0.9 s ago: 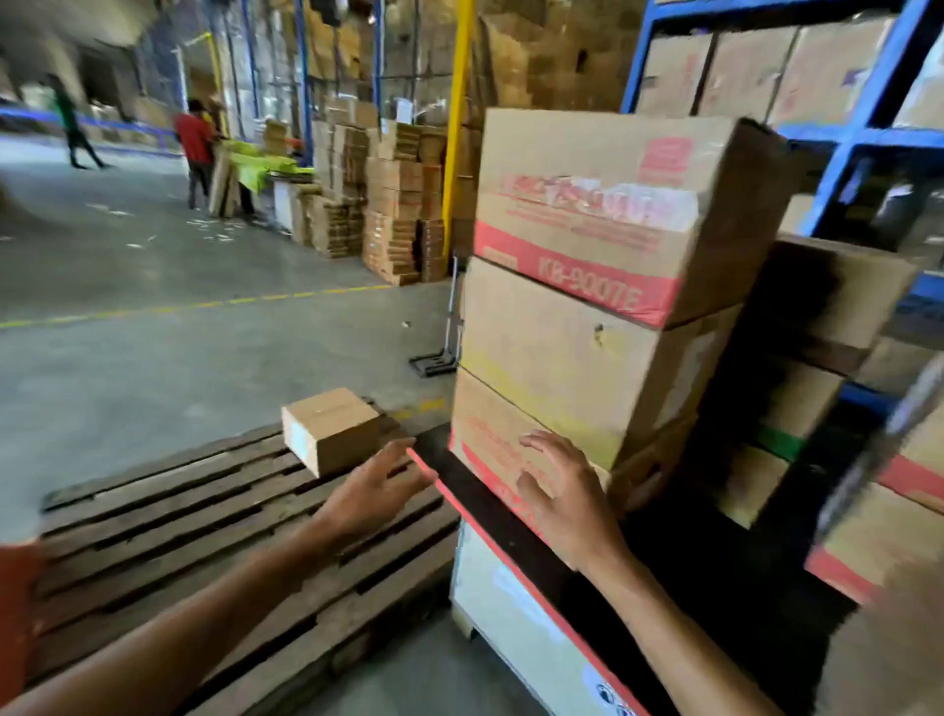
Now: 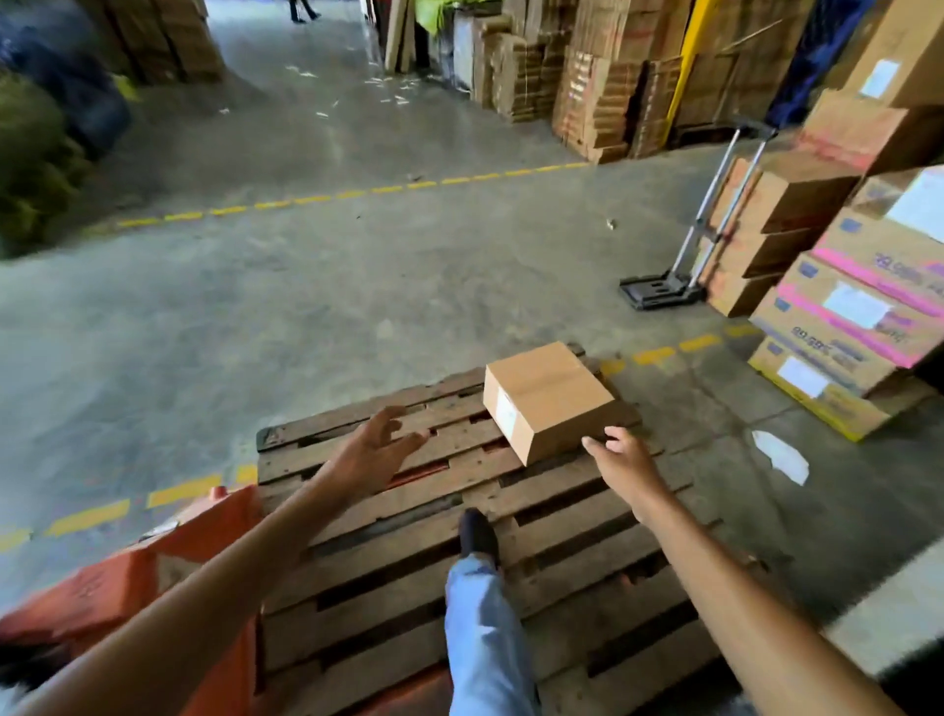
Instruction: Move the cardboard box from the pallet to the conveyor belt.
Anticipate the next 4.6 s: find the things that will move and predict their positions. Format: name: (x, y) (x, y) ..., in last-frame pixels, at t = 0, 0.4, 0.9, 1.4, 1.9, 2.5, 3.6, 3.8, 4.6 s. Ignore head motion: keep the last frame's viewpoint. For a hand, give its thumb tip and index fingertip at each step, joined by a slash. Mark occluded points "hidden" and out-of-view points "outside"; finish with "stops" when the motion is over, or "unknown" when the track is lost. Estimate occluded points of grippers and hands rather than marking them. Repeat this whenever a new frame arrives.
small brown cardboard box with white label: (547, 400) (547, 400) (546, 401) (482, 367) (419, 467) hidden hidden hidden hidden
left hand: (422, 437)/(410, 413) (484, 345)/(474, 344) (508, 363)/(500, 371) (432, 334)/(436, 334) (159, 471)/(205, 427) unknown
right hand: (582, 433)/(600, 428) (556, 385)/(581, 396) (559, 403)/(570, 419) (529, 355)/(539, 357) (571, 548)/(595, 498) unknown

